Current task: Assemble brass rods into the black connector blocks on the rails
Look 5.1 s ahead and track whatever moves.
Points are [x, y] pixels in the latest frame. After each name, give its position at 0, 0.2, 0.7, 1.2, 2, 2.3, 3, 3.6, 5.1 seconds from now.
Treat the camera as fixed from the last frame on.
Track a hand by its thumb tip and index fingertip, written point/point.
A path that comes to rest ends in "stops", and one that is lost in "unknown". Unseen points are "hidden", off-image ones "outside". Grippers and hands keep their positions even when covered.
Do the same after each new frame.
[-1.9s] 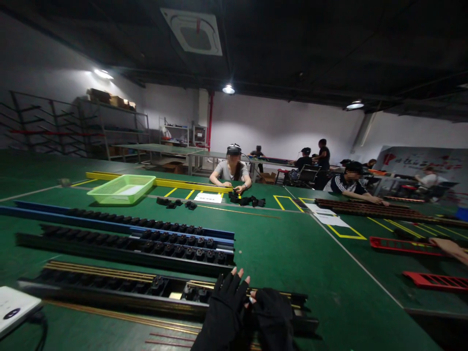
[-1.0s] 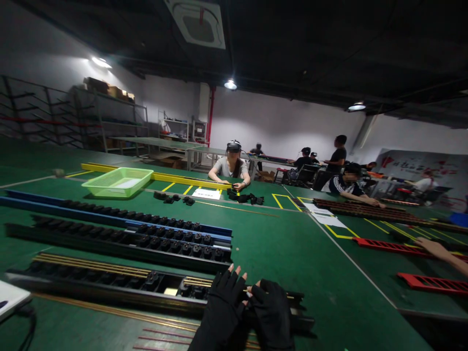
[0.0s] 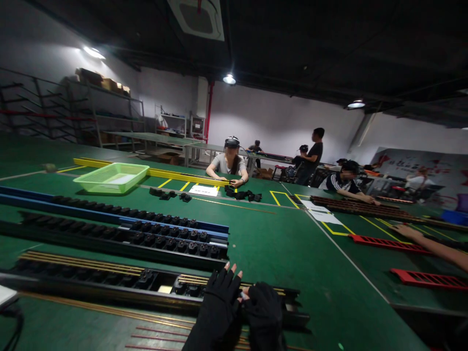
left hand: [235, 295]/[242, 273] [233, 292]/[241, 273] [229, 290]/[244, 277] [230, 289]/[244, 278] [232, 294]/[242, 276] [234, 295]/[240, 275] [231, 293]/[234, 276] [228, 284]/[231, 284] [230, 276]/[233, 277]

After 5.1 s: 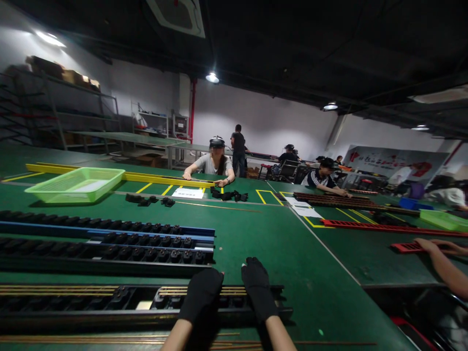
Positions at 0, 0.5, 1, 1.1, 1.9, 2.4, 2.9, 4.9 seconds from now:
left hand: [216, 282]/[219, 282] [216, 284]/[220, 283] [223, 294]/[222, 279] [221, 295]/[222, 282] [212, 286]/[220, 279] [213, 284]/[218, 283] [212, 282]/[219, 275] unknown

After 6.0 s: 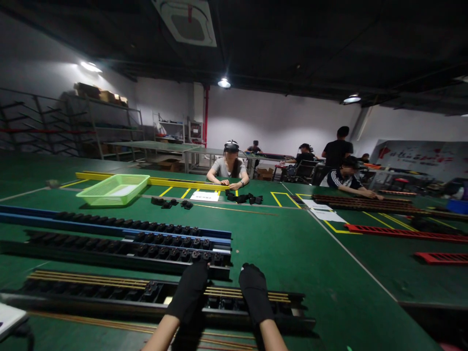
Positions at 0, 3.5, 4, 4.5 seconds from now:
left hand: [205, 269]/[208, 269] [244, 279]/[244, 285] unknown

